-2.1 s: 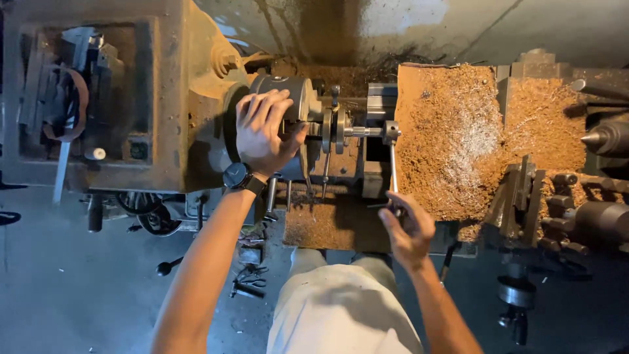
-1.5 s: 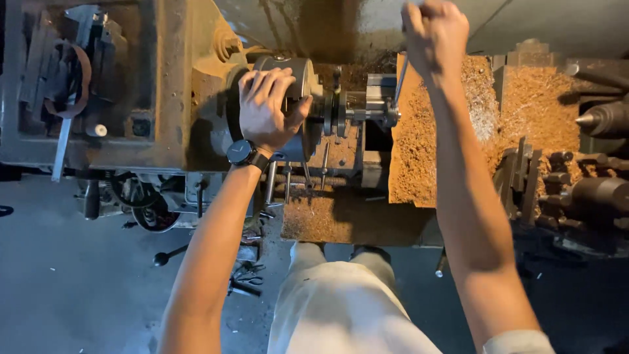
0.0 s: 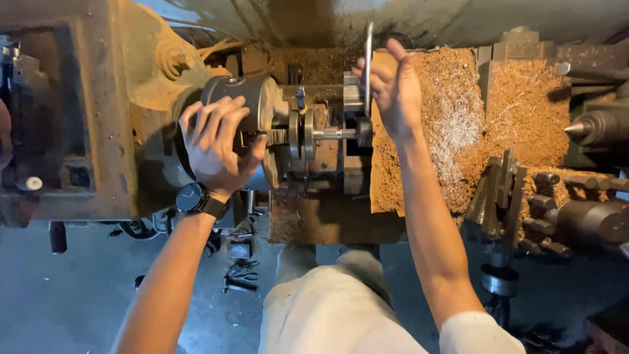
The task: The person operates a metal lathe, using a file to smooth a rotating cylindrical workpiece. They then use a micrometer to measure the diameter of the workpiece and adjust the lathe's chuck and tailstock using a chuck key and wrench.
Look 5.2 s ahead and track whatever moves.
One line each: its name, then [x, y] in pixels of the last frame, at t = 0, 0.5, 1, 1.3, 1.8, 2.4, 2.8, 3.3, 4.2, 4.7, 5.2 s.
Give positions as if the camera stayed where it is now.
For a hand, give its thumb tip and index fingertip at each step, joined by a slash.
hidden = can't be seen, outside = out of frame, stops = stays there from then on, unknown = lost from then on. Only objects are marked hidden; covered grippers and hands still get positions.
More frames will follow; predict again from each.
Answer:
round die holder with steel handle: [368, 93] [372, 94] [373, 99] [366, 137] [368, 144] [369, 138] [369, 95] [425, 114] hidden hidden hidden
left hand: [264, 133]/[244, 113] [265, 132]/[245, 114] [264, 134]/[245, 113] [265, 136]/[244, 114] [264, 137]/[245, 114] [264, 138]/[245, 113] [266, 136]/[244, 113] [285, 157]/[259, 120] unknown
right hand: [408, 75]/[381, 60] [407, 80]/[385, 67] [409, 97]/[386, 78] [388, 131]/[372, 131] [386, 136]/[373, 134] [369, 148]/[373, 116] [373, 125]/[367, 130] [448, 160]/[439, 170] unknown

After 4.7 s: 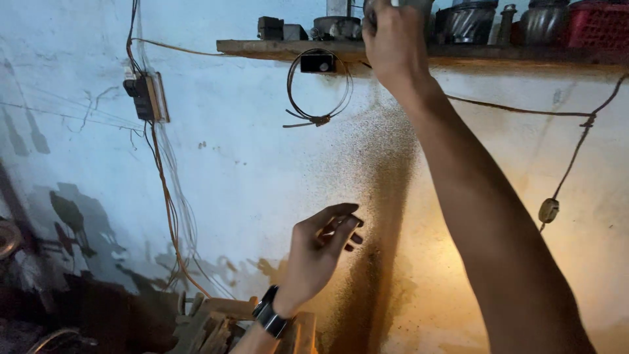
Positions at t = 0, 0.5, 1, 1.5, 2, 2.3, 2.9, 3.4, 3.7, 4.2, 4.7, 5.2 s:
left hand: [352, 224]/[357, 205] [346, 275]/[350, 254] outside outside outside outside outside outside outside outside outside outside
right hand: [366, 19]/[371, 7] [386, 230]/[390, 225] outside outside outside outside outside outside outside [397, 316]/[393, 298] outside outside

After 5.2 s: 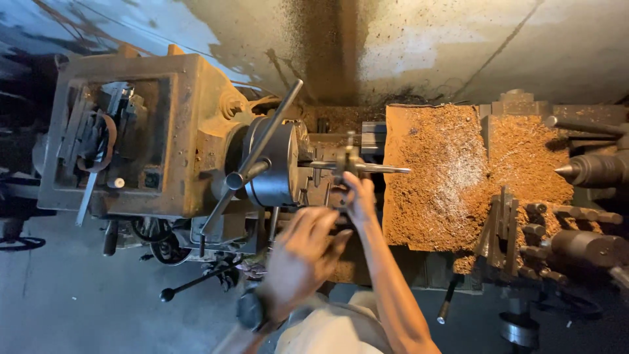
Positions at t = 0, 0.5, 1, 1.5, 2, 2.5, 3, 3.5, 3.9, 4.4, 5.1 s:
small steel crankshaft with connecting rod: [350, 166] [378, 243] [333, 284] [313, 276] [303, 291] [282, 313] [263, 324] [268, 315] [260, 296] [256, 302] [251, 312]
yellow and black utility knife: hidden hidden hidden hidden hidden [358, 196] [363, 190] [360, 188] [291, 262] [153, 71] [96, 112]
left hand: [346, 234]/[333, 207] [376, 232]/[393, 206] [320, 271]/[342, 259] [309, 261]/[323, 246] [284, 272]/[306, 267] [258, 298]/[282, 287] [264, 295]/[287, 296] [253, 291]/[277, 287] [236, 282]/[261, 266] [203, 293]/[226, 274] [218, 301]/[247, 285]
right hand: [346, 176]/[349, 162] [399, 288]/[431, 265] [360, 232]/[347, 246] [316, 242]/[316, 247] [374, 271]/[373, 258] [344, 212]/[345, 212] [346, 188]/[361, 190] [338, 205]/[343, 203] [300, 250]/[303, 234] [165, 62]/[159, 65] [315, 248]/[316, 232]

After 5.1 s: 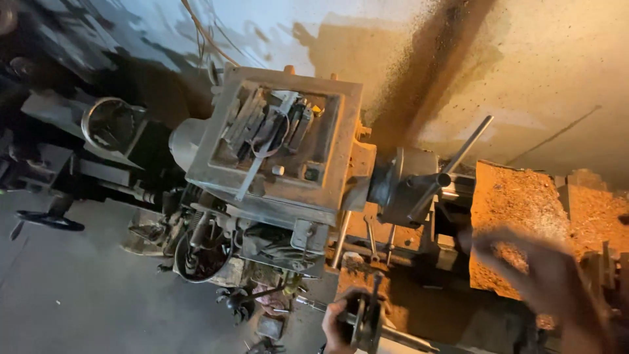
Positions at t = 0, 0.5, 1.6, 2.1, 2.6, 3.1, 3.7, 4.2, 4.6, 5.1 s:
small steel crankshaft with connecting rod: [366, 320] [491, 304] [514, 292] [504, 239] [477, 215] [449, 202] [435, 200] [433, 203] [434, 200] [479, 205]
large T-handle chuck key: [442, 180] [442, 180] [442, 180] [442, 180] [424, 187] [406, 193] [405, 201] [421, 184] [414, 174] [425, 166]
left hand: [336, 301]/[362, 291] [492, 319]/[491, 270] [264, 96]/[264, 94] [401, 212]/[399, 171] [402, 216]/[400, 205] [388, 229]/[388, 217] [386, 250]/[378, 234] [356, 195]/[376, 178] [372, 124]/[389, 136] [386, 126]/[400, 135]
right hand: [482, 253]/[478, 240] [489, 292]/[482, 286] [545, 284]/[524, 269] [530, 236]/[514, 222] [494, 203]/[480, 194] [465, 190]/[452, 182] [450, 188]/[438, 181] [447, 190]/[434, 185] [447, 188]/[435, 186] [419, 187]/[436, 166]

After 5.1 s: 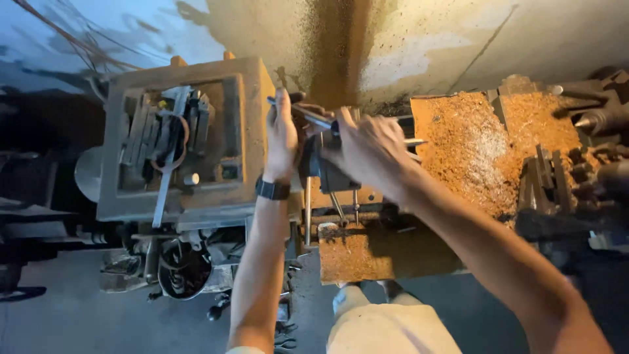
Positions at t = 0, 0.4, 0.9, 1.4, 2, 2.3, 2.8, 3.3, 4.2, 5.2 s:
round die holder with steel handle: hidden hidden hidden hidden hidden hidden hidden outside [439, 203] [428, 161]
large T-handle chuck key: [334, 126] [348, 128] [328, 117] [318, 85] [338, 129] stops
left hand: [278, 95]/[300, 100] [257, 188]/[255, 180] [305, 149]/[296, 143] [290, 101]/[280, 102] [322, 94]/[311, 57] unknown
right hand: [334, 150]/[345, 122] [352, 125]/[351, 129] [341, 119]/[352, 75] [339, 77]/[354, 66] unknown

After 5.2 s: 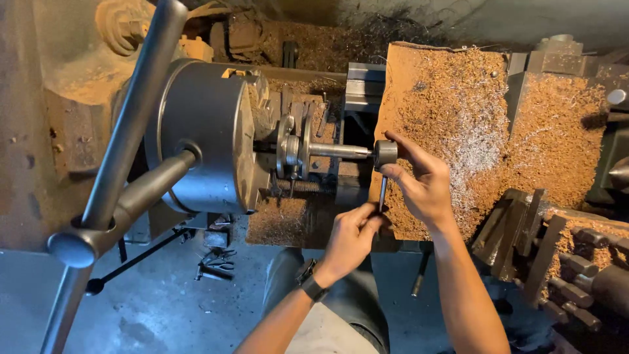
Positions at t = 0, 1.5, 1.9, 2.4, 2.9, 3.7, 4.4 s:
round die holder with steel handle: [383, 175] [398, 102] [383, 136] [382, 148] [376, 153] [381, 187] [397, 211]
large T-handle chuck key: [77, 246] [77, 246] [77, 246] [77, 246] [77, 246] [77, 246] [128, 199]
left hand: [378, 217]/[383, 209] [371, 227]/[385, 228] [358, 206]/[366, 203] [373, 147]/[381, 130] [368, 162]/[374, 154] [380, 198]/[393, 189] [200, 197]/[91, 149]
right hand: [381, 169]/[389, 135] [388, 152]/[379, 143] [397, 134]/[391, 164] [404, 120]/[396, 164] [387, 162]/[386, 134] [394, 148]/[380, 166] [395, 237]/[405, 226]

